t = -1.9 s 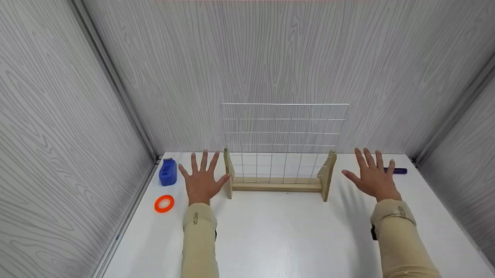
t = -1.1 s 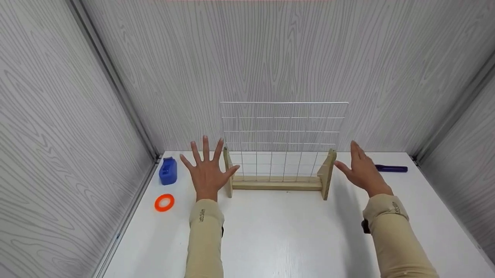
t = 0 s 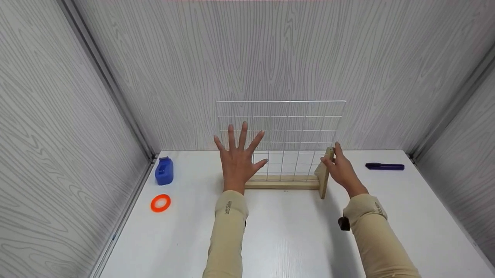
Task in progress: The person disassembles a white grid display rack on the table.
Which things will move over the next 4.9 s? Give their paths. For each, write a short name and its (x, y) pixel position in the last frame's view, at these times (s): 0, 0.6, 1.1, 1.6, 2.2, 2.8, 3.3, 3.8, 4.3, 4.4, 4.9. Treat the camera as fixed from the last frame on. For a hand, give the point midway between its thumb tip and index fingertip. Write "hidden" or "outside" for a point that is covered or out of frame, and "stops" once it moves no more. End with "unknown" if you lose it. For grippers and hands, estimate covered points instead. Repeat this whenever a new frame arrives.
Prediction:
left hand: (263, 142) (287, 143) (297, 141) (295, 139) (288, 135) stops

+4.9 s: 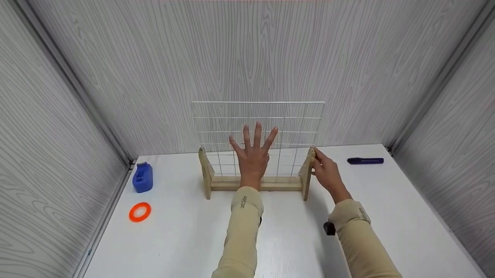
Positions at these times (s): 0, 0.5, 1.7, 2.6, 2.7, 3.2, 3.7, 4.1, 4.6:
white wire grid panel: (258, 142) (257, 142) (260, 130) (259, 119) (258, 119) (257, 112) (258, 107) (259, 102) (260, 102)
left hand: (269, 137) (269, 137) (270, 123) (269, 113) (269, 112) (269, 105) (269, 100) (270, 96) (271, 96)

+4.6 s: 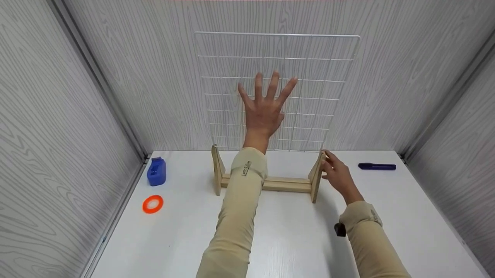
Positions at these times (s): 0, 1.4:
white wire grid panel: (274, 96) (239, 113)
left hand: (286, 91) (254, 104)

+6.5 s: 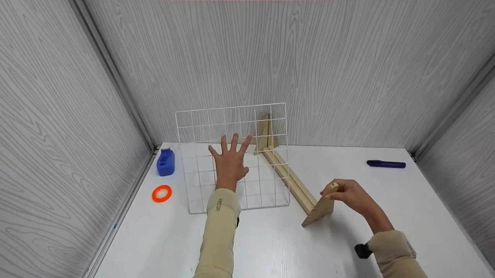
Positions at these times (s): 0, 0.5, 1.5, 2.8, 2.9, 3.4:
wooden rack stand: hidden (293, 178) (300, 176) (304, 176) (305, 175) (308, 176)

